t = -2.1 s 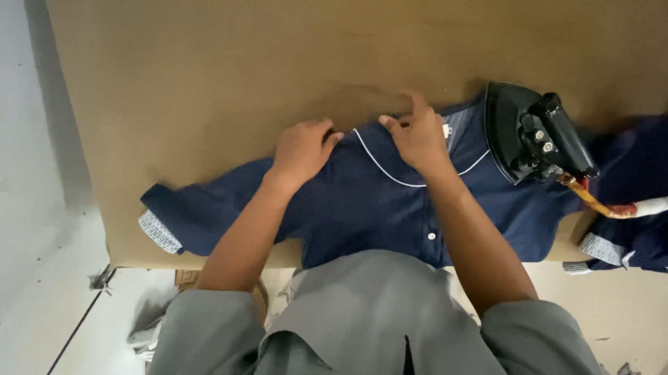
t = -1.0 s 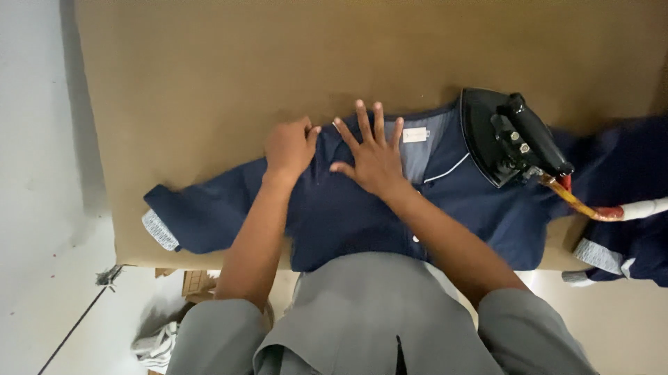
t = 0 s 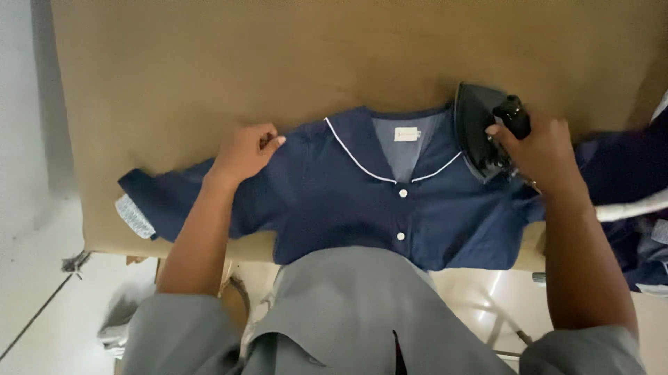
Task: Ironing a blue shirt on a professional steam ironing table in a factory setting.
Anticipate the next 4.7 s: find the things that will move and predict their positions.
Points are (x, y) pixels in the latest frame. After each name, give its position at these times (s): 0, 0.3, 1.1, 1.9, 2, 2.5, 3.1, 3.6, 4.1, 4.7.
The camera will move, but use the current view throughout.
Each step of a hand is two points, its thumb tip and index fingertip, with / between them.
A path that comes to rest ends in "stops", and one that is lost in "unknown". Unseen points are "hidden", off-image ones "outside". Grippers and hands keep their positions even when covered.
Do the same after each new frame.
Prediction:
navy blue shirt with white pockets: (386, 217) (385, 219) (383, 220) (387, 226) (387, 230) (378, 232) (385, 227) stops
black steam iron with hose: (495, 133) (414, 141) (349, 143) (389, 109) (385, 144) (358, 144) (368, 133) (446, 116) (447, 144) (408, 139)
left hand: (280, 142)/(270, 151) (270, 143)/(264, 149) (201, 160)/(193, 163) (294, 149)/(299, 131) (292, 137)/(289, 124) (283, 127)/(273, 133) (302, 210)/(319, 210) (374, 194)/(381, 196) (410, 220)/(420, 205) (335, 148)/(326, 130)
right hand: (489, 131)/(511, 118) (383, 174)/(417, 161) (314, 161)/(332, 137) (360, 116)/(391, 103) (361, 141)/(388, 127) (324, 162)/(344, 139) (342, 127)/(368, 110) (444, 124)/(469, 108) (451, 147)/(468, 137) (418, 146)/(433, 137)

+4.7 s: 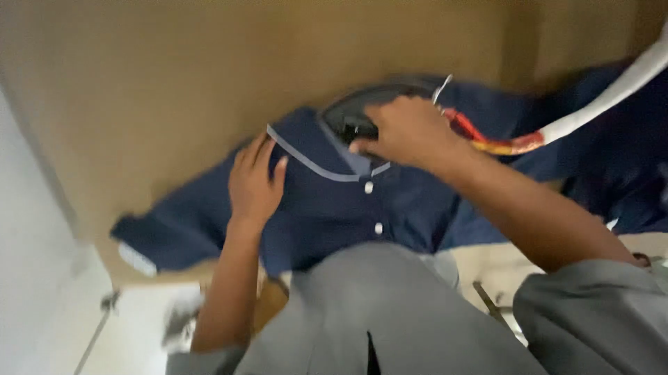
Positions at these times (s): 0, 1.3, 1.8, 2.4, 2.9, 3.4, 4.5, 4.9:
navy blue shirt with white pockets: (371, 214) (385, 212) (383, 220) outside (304, 26) (306, 54) (317, 78) (322, 90)
black steam iron with hose: (378, 120) hidden outside outside outside outside outside hidden
left hand: (286, 156)/(275, 139) (218, 205)/(171, 202) (139, 160)/(136, 167) (170, 48)/(127, 55) (194, 162)/(184, 157) (192, 204)/(174, 183) (323, 213)/(321, 199) (330, 222)/(324, 209)

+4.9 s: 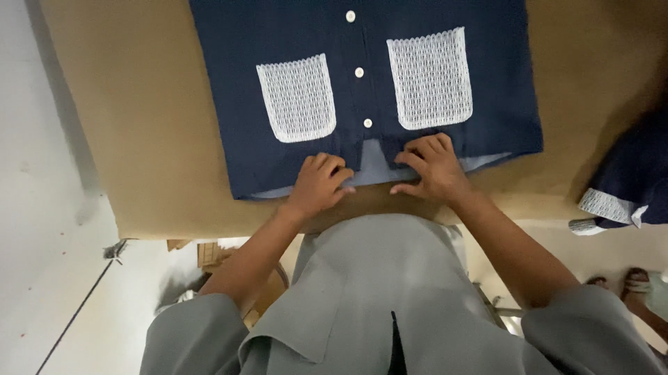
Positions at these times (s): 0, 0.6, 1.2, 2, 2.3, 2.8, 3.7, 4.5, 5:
navy blue shirt with white pockets: (357, 54) (357, 59) (354, 53) (335, 25) (339, 34) stops
black steam iron with hose: hidden hidden hidden outside outside outside outside outside (526, 18)
left hand: (354, 189)/(349, 175) (354, 192)/(339, 190) (234, 185)/(229, 189) (252, 190)/(240, 180) (388, 182)/(395, 151) (389, 167)/(393, 156) (390, 173)/(394, 167) (389, 183)/(390, 180) (392, 171)/(401, 162)
right hand: (389, 183)/(396, 162) (393, 189)/(411, 185) (528, 135)/(557, 141) outside outside outside outside outside outside

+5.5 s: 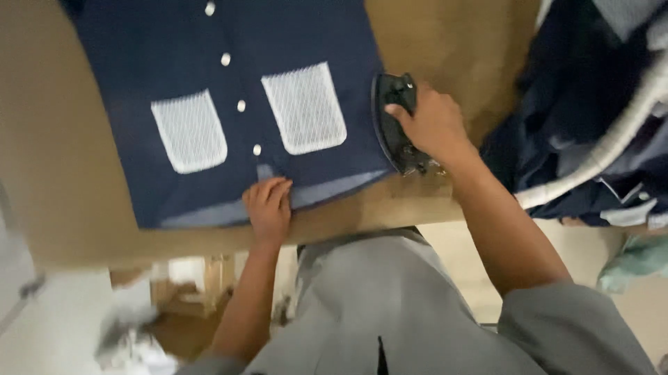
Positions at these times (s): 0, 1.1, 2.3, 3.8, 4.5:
navy blue shirt with white pockets: (232, 73) (232, 73) (268, 89) (250, 143) (239, 132)
black steam iron with hose: (405, 123) (388, 159) (269, 159) (281, 201) (383, 182)
left hand: (286, 183)/(291, 180) (278, 189)/(283, 186) (145, 219)/(144, 220) (99, 227)/(89, 233) (108, 222)/(104, 217)
right hand: (390, 95)/(418, 86) (370, 177)/(385, 153) (246, 171)/(265, 146) (269, 213)/(297, 188) (388, 163)/(404, 168)

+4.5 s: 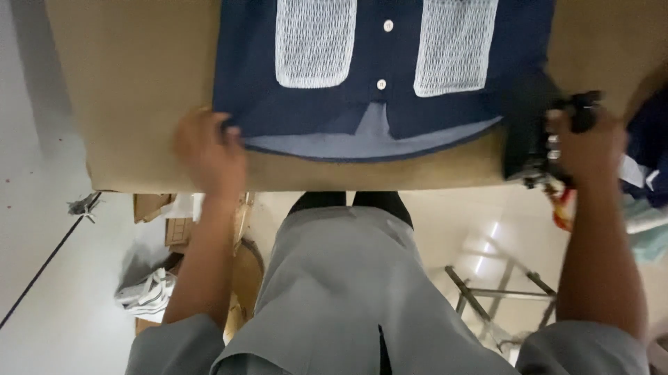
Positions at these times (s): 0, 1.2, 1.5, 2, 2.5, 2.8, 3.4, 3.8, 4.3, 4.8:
navy blue shirt with white pockets: (386, 47) (381, 40) (381, 40) (384, 67) (380, 70) (379, 74) (379, 74) (379, 74) (382, 74) (389, 44)
black steam iron with hose: (543, 130) (552, 80) (524, 128) (417, 154) (426, 150) (410, 150) (337, 147) (310, 149) (281, 146) (251, 146)
left hand: (236, 128)/(235, 120) (428, 183)/(420, 145) (322, 156)/(308, 139) (208, 131)/(205, 134) (205, 135)/(196, 133) (193, 128)/(183, 130) (196, 126)/(184, 126) (196, 125)/(185, 130) (195, 128)/(178, 129) (179, 194)/(166, 199)
right hand: (565, 109)/(577, 116) (532, 111)/(540, 93) (520, 164)/(511, 143) (396, 183)/(415, 164) (409, 166)/(432, 142) (394, 171)/(417, 153) (314, 174)/(342, 154) (281, 169)/(316, 153) (248, 164)/(280, 146) (224, 153)/(248, 139)

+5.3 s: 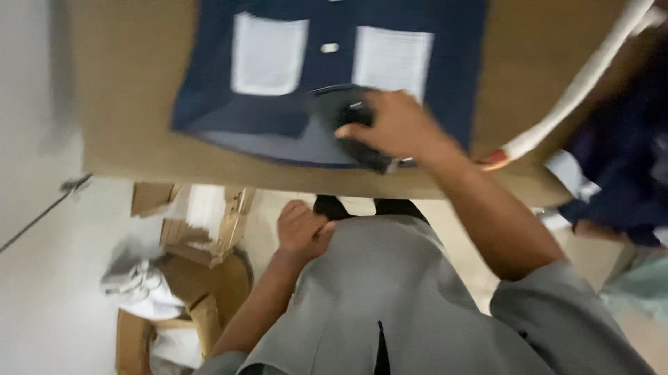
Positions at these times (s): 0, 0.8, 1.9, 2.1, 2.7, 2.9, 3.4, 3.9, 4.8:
navy blue shirt with white pockets: (330, 47) (350, 35) (361, 10) (359, 5) (355, 5) (356, 14) (365, 36) stops
black steam iron with hose: (363, 123) (601, 79) (380, 14) (276, 3) (222, 33) (224, 89) (236, 130) (276, 133) (446, 109)
left hand: (333, 224)/(322, 228) (440, 156)/(445, 154) (224, 159)/(219, 155) (226, 163)/(217, 156) (226, 149)/(228, 159) (210, 156)/(215, 167) (103, 123)/(113, 121) (205, 160)/(198, 152) (343, 155)/(342, 141)
right hand: (338, 127)/(369, 117) (504, 157)/(516, 157) outside outside (188, 34)/(190, 1) (199, 95)/(205, 69) (226, 158)/(225, 136) (258, 163)/(265, 144) (419, 116)/(432, 96)

